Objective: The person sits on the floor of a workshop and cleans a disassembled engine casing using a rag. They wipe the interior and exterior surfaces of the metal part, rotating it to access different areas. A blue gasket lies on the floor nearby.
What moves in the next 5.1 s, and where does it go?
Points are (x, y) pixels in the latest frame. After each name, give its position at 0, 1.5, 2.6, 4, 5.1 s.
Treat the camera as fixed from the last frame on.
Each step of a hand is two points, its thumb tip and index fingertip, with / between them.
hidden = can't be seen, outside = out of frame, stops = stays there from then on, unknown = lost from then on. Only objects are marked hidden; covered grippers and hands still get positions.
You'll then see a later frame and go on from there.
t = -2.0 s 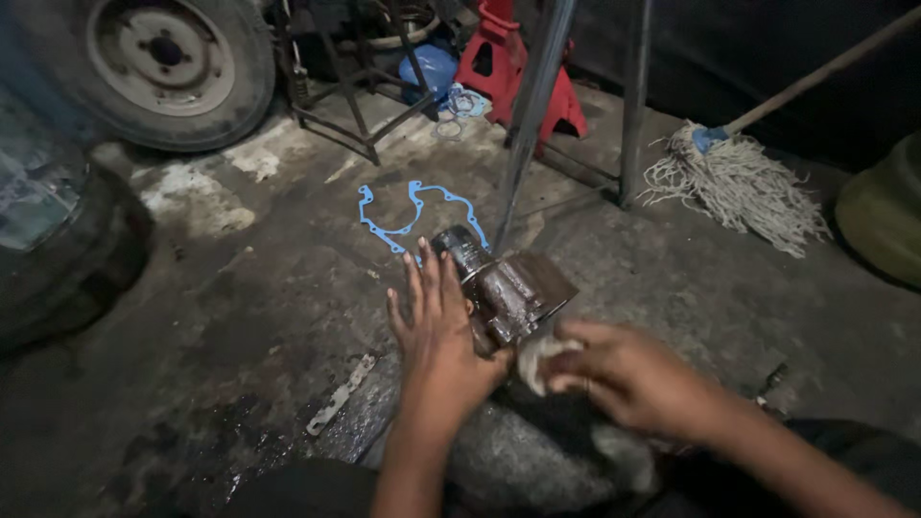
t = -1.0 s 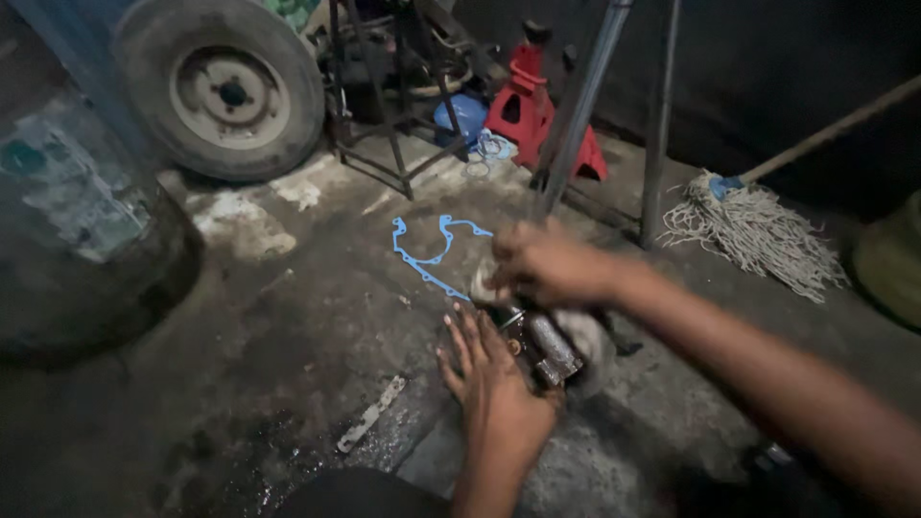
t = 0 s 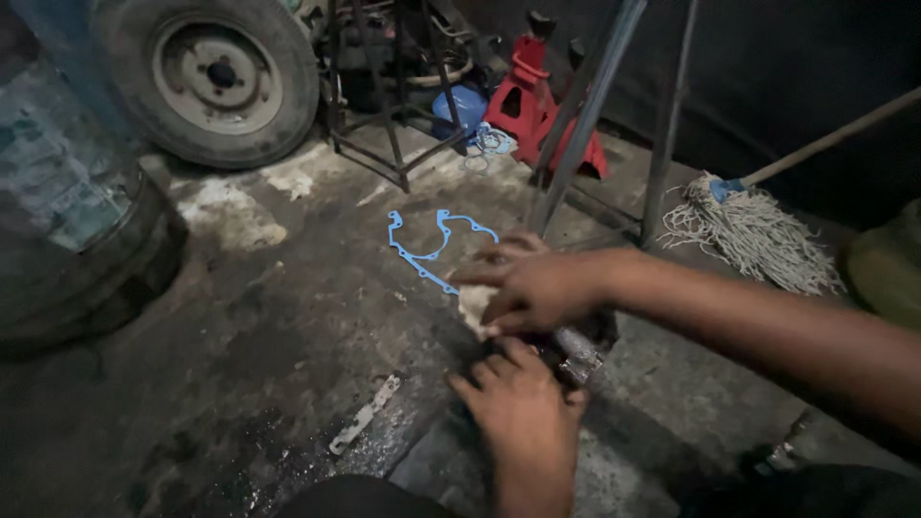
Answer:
metal engine casing with black oil filter: (564, 348) (552, 330) (505, 293) (506, 304) (513, 296)
dirty beige rag: (479, 307) (812, 301) (564, 344) (705, 301) (583, 335)
left hand: (579, 396)/(500, 340) (580, 384)/(520, 336) (506, 287)/(461, 260) stops
right hand: (501, 337)/(492, 331) (898, 153)/(858, 150) (527, 397)/(528, 387) (624, 323)/(643, 311) (559, 327)/(553, 321)

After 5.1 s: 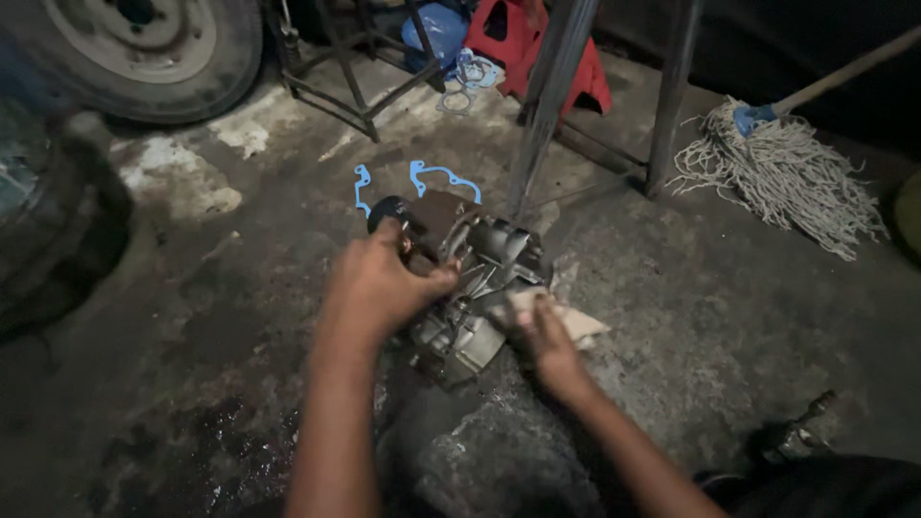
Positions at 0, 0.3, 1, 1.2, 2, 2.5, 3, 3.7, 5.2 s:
dirty beige rag: (558, 317) (538, 316) (532, 317) (522, 313) (531, 311) (526, 309) (522, 311) (529, 314) (558, 303)
left hand: (453, 278)/(405, 246) (454, 278)/(409, 245) (454, 284)/(409, 243) (459, 292)/(408, 253) stops
right hand: (530, 309)/(525, 299) (482, 331)/(490, 327) (476, 336)/(473, 319) (472, 333)/(474, 321) (476, 336)/(486, 330) (478, 328)/(484, 315) (468, 332)/(477, 321) (472, 330)/(481, 317) (587, 264)/(583, 255)

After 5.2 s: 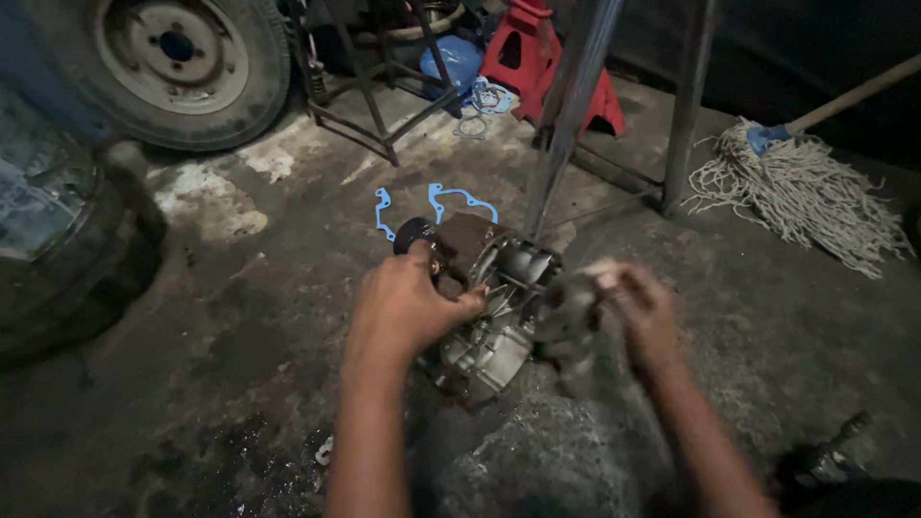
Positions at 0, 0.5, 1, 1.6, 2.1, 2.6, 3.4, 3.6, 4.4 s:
metal engine casing with black oil filter: (479, 302) (490, 303) (484, 299) (489, 296) (503, 290) (542, 361) (555, 363) (555, 365) (547, 359)
dirty beige rag: (576, 319) (696, 307) (549, 346) (570, 365) (606, 362) (690, 331) (650, 354) (661, 356) (613, 284)
left hand: (483, 307)/(429, 268) (483, 308)/(433, 266) (488, 312)/(442, 277) (499, 326)/(445, 286) (513, 334)/(455, 295) (525, 441)/(488, 347) (532, 431)/(495, 367) (537, 440)/(499, 361) (532, 424)/(495, 352)
right hand: (605, 281)/(600, 272) (747, 237)/(739, 228) (540, 300)/(533, 271) (559, 312)/(538, 289) (596, 330)/(572, 310) (690, 304)/(694, 234) (654, 371)/(641, 314) (664, 341)/(676, 290) (580, 302)/(604, 297)

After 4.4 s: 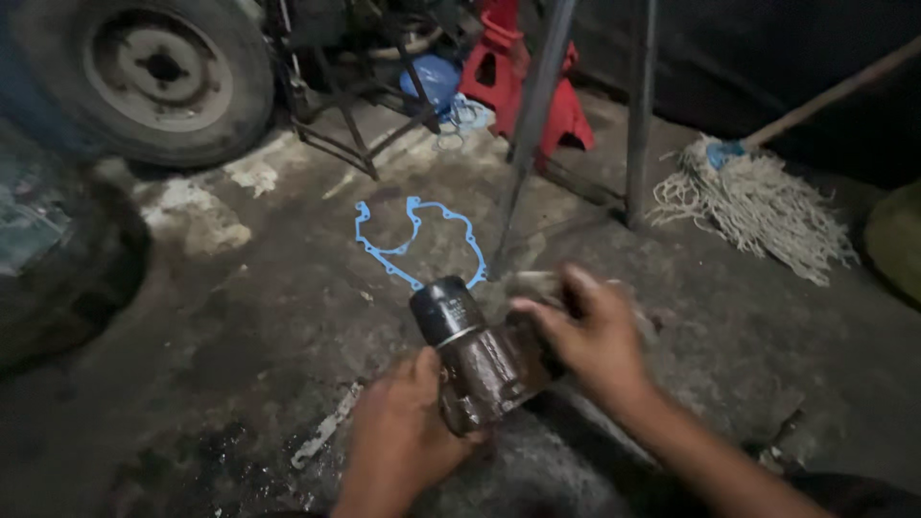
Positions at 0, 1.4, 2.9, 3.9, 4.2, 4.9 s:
metal engine casing with black oil filter: (486, 363) (470, 325) (482, 331) (496, 340) stops
dirty beige rag: (554, 291) (545, 322) (714, 389) (633, 491) (736, 464) (697, 502)
left hand: (476, 426)/(441, 358) (456, 361)/(438, 319) (441, 263)/(409, 275) (624, 441)/(588, 401) outside/(739, 476) (707, 512)/(694, 467)
right hand: (523, 308)/(547, 303) (473, 379)/(460, 352) (779, 357)/(768, 359) (680, 470)/(670, 467) (767, 394)/(752, 388) (690, 419)/(676, 418)

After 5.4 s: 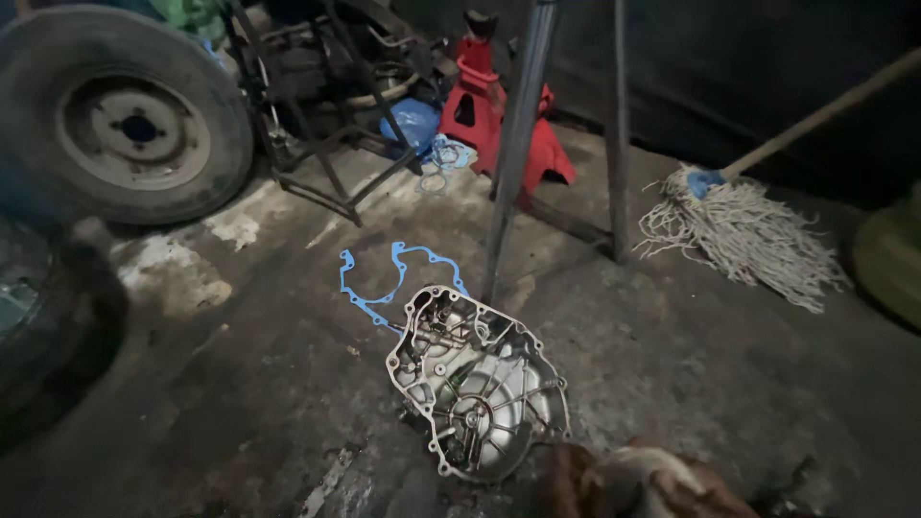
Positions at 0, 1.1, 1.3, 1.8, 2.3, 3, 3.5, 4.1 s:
metal engine casing with black oil filter: (475, 383) (475, 383) (475, 375) (478, 371) (478, 370) (474, 358) (468, 364) (444, 373)
dirty beige rag: (640, 475) (648, 452) (656, 460) (633, 451) (547, 428) (410, 423) (469, 444) (590, 408)
left hand: (597, 470)/(591, 456) (434, 392)/(392, 401) (429, 410)/(378, 393) (446, 421)/(424, 409) (391, 411)/(404, 403) (421, 391)/(413, 396) (407, 383)/(412, 397) (572, 440)/(568, 407)
right hand: (657, 478)/(636, 460) (638, 422)/(631, 414) (640, 423)/(636, 423) (614, 436)/(611, 429) (549, 450)/(539, 419) (441, 447)/(411, 419) (469, 472)/(453, 441) (620, 406)/(592, 383)

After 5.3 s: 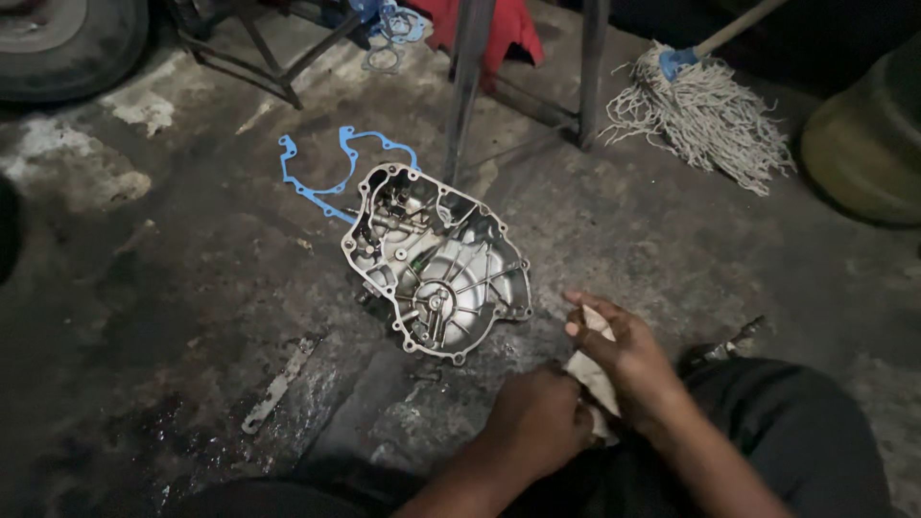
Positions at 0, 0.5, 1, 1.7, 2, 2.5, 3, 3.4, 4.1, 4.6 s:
metal engine casing with black oil filter: (436, 262) (436, 262) (436, 262) (436, 262) (438, 264) (430, 267) (435, 272) (440, 271) (454, 267) (451, 276)
dirty beige rag: (593, 371) (601, 343) (550, 344) (552, 354) (500, 344) (492, 348) (500, 339) (484, 364) (490, 358) (495, 360)
left hand: (587, 416)/(574, 401) (577, 352)/(562, 327) (524, 287)/(511, 266) (451, 334)/(441, 328) (361, 258)/(344, 283) (391, 268)/(370, 293) (398, 267)/(372, 295) (406, 277)/(377, 294) stops
right hand: (577, 332)/(568, 303) (640, 322)/(588, 249) (591, 353)/(573, 344) (561, 342)/(561, 319) (506, 364)/(519, 349) (500, 365)/(509, 353) (517, 374)/(510, 343) (497, 389)/(489, 374) (509, 390)/(500, 371) (513, 396)/(496, 370)

